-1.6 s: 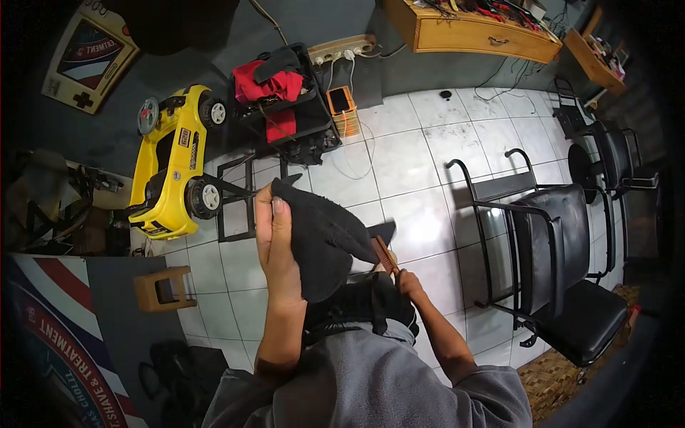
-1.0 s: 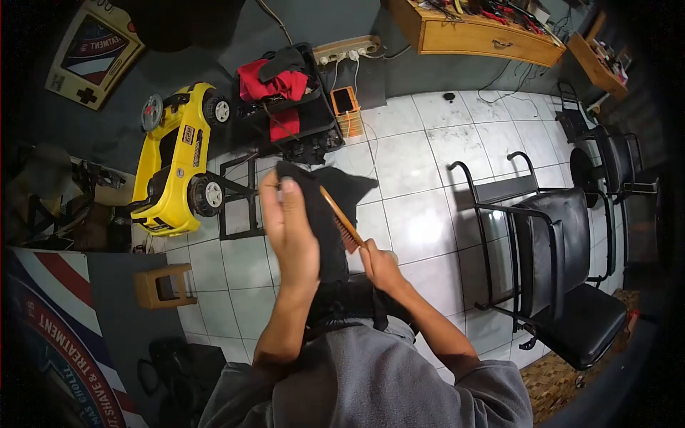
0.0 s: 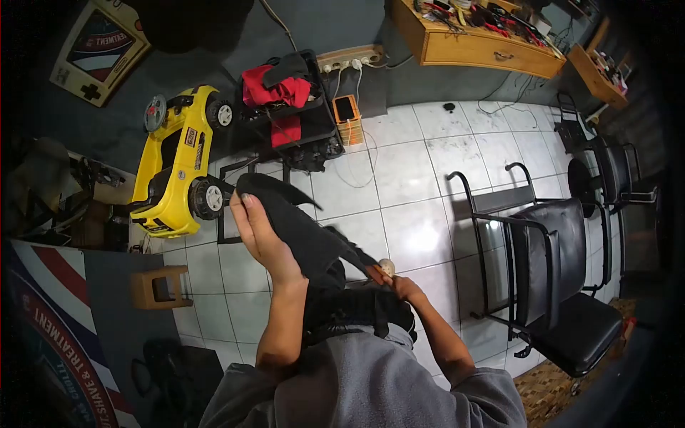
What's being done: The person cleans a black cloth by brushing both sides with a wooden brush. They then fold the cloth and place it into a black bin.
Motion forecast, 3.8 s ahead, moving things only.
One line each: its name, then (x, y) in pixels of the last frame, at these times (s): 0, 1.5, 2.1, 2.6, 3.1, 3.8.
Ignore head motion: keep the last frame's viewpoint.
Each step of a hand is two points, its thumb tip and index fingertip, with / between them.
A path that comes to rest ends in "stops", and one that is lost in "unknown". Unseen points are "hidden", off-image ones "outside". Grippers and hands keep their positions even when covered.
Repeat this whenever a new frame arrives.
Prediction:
black cloth: (302, 230) (368, 265) (382, 252) (370, 252) (367, 260) (400, 258)
wooden brush: (380, 275) (371, 242) (421, 235) (404, 274) (383, 255) (451, 212)
left hand: (246, 198)/(250, 184) (371, 223)/(385, 214) (379, 238)/(388, 235) (348, 222)/(360, 218) (368, 219)/(380, 211) (401, 225)/(407, 223)
right hand: (386, 275)/(394, 285) (378, 261)/(383, 259) (420, 265)/(399, 262) (407, 280)/(411, 292) (396, 268)/(398, 270) (446, 252)/(431, 266)

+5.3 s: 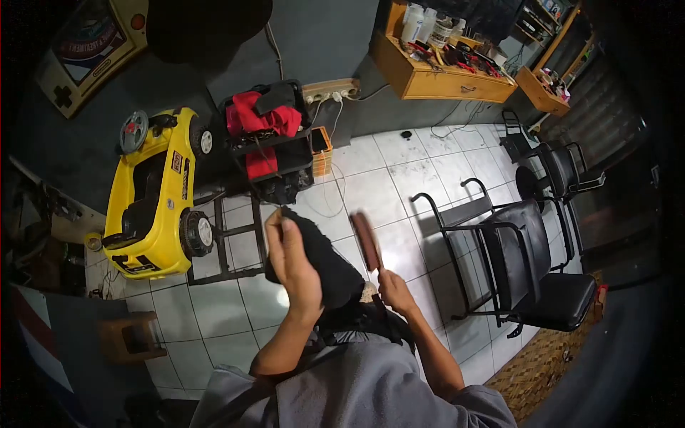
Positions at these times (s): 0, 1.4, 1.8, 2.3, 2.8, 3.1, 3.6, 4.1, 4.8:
black cloth: (326, 264) (302, 267) (321, 264) (337, 294) (328, 247) (324, 256) (331, 245) (330, 280) (331, 294)
wooden brush: (368, 245) (367, 289) (349, 243) (366, 251) (481, 247) (357, 287) (473, 245) (378, 230) (358, 281)
left hand: (283, 222)/(293, 211) (262, 247)/(268, 236) (341, 278)/(346, 274) (312, 303)/(308, 296) (259, 249)/(273, 230) (286, 313)/(298, 310) (272, 256)/(286, 234) (288, 255)/(300, 243) (287, 305)/(300, 303)
right hand: (383, 269)/(380, 285) (375, 302)/(380, 299) (343, 298)/(348, 288) (385, 293)/(380, 283) (423, 244)/(427, 226) (377, 310)/(377, 308) (421, 250)/(423, 229) (386, 269)/(387, 265) (384, 304)/(380, 297)

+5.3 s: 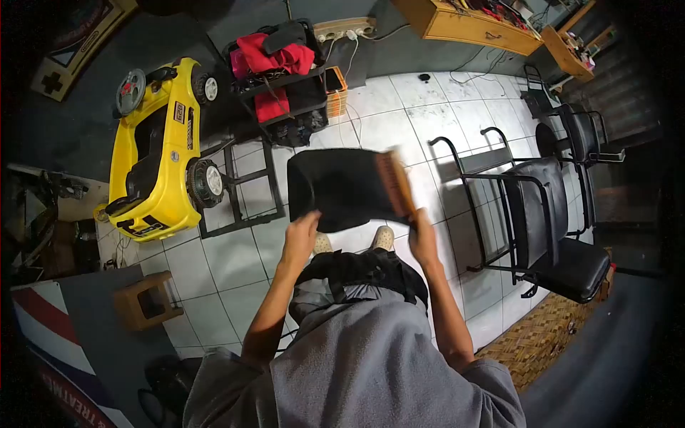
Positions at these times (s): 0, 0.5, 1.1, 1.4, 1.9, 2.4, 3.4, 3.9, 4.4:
black cloth: (342, 189) (356, 236) (306, 213) (301, 229) (321, 243) (381, 251) (433, 263) (442, 246) (440, 246)
wooden brush: (398, 187) (415, 197) (420, 227) (392, 259) (363, 265) (466, 304) (445, 278) (473, 271) (467, 257)
left hand: (313, 226)/(317, 215) (304, 224)/(309, 216) (335, 234)/(340, 223) (336, 255)/(343, 239) (325, 250)/(326, 237) (351, 250)/(357, 242) (430, 272)/(434, 262) (397, 241)/(396, 236) (439, 250)/(437, 238)
right hand: (416, 226)/(414, 216) (413, 236)/(424, 208) (406, 251)/(409, 238) (372, 254)/(371, 226) (325, 262)/(337, 248) (450, 283)/(474, 260) (432, 275)/(434, 265) (463, 266)/(467, 254) (460, 246)/(459, 242)

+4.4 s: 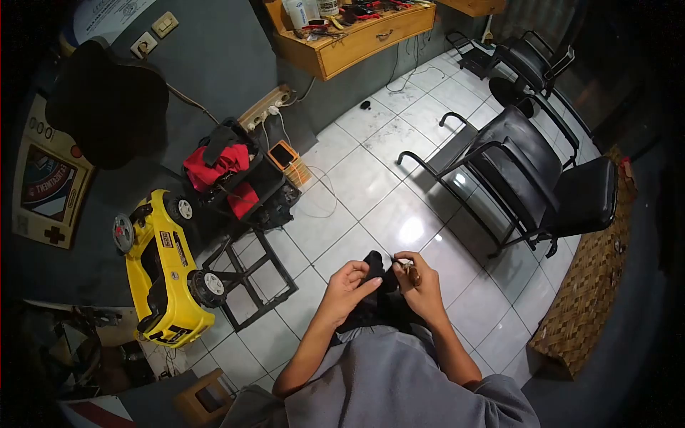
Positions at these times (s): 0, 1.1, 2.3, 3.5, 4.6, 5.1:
black cloth: (378, 276) (344, 282) (348, 298) (358, 275) (348, 256) (355, 287)
wooden brush: (411, 274) (389, 304) (376, 315) (439, 266) (452, 283) (439, 289)
left hand: (377, 280)/(374, 270) (348, 291)/(348, 274) (333, 298)/(337, 293) (284, 264)/(285, 256) (287, 284)/(286, 278) (293, 284)/(290, 276)
right hand: (396, 268)/(396, 264) (365, 293)/(363, 280) (357, 317)/(367, 309) (422, 267)/(429, 259) (440, 264)/(437, 252) (432, 273)/(435, 269)

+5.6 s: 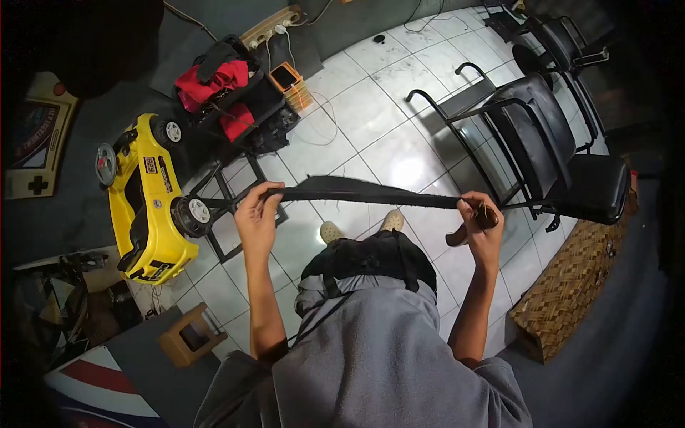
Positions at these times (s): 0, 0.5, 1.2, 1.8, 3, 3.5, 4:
black cloth: (362, 193) (384, 183) (400, 182) (412, 198) (381, 183) (384, 183) (389, 275)
wooden brush: (471, 226) (435, 215) (434, 224) (450, 232) (463, 204) (476, 207) (459, 304)
left hand: (278, 194)/(275, 183) (354, 188)/(348, 173) (376, 211)/(375, 192) (396, 222)/(393, 206) (342, 175)/(342, 169) (338, 174)/(344, 162) (333, 318)/(350, 312)
right hand: (462, 203)/(464, 201) (414, 201)/(408, 194) (398, 218)/(400, 205) (410, 217)/(417, 210) (426, 208)/(423, 194) (440, 198)/(442, 183) (442, 324)/(430, 311)

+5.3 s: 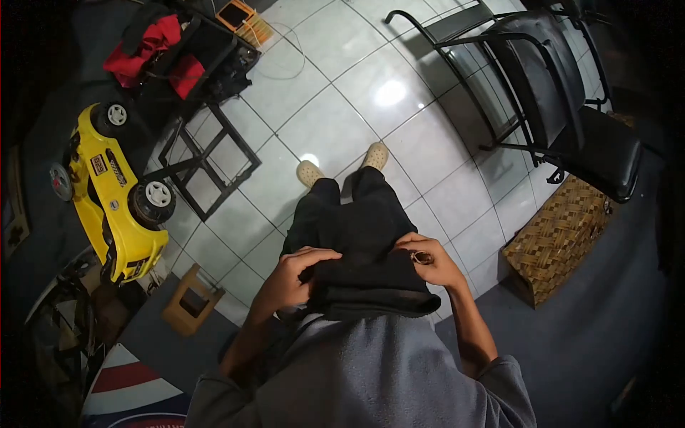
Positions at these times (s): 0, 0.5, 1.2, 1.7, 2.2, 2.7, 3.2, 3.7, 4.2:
black cloth: (366, 262) (364, 228) (356, 233) (351, 203) (356, 211) (321, 209) (326, 220) (246, 251) (206, 158)
wooden brush: (422, 258) (418, 243) (429, 252) (427, 197) (459, 243) (435, 260) (430, 256) (318, 268) (237, 123)
left hand: (317, 281)/(336, 254) (326, 263)/(327, 256) (323, 251)/(320, 233) (294, 205)/(292, 183) (292, 188)/(307, 169) (333, 234)/(357, 206) (272, 224)/(247, 165) (175, 213)/(218, 167) (170, 115)/(191, 117)
right hand: (408, 262)/(394, 249) (400, 241)/(409, 250) (398, 246)/(402, 235) (398, 196)/(405, 181) (459, 151)/(446, 163) (439, 171)/(409, 176) (369, 256)/(373, 223) (284, 276)/(291, 254) (197, 143)/(225, 110)

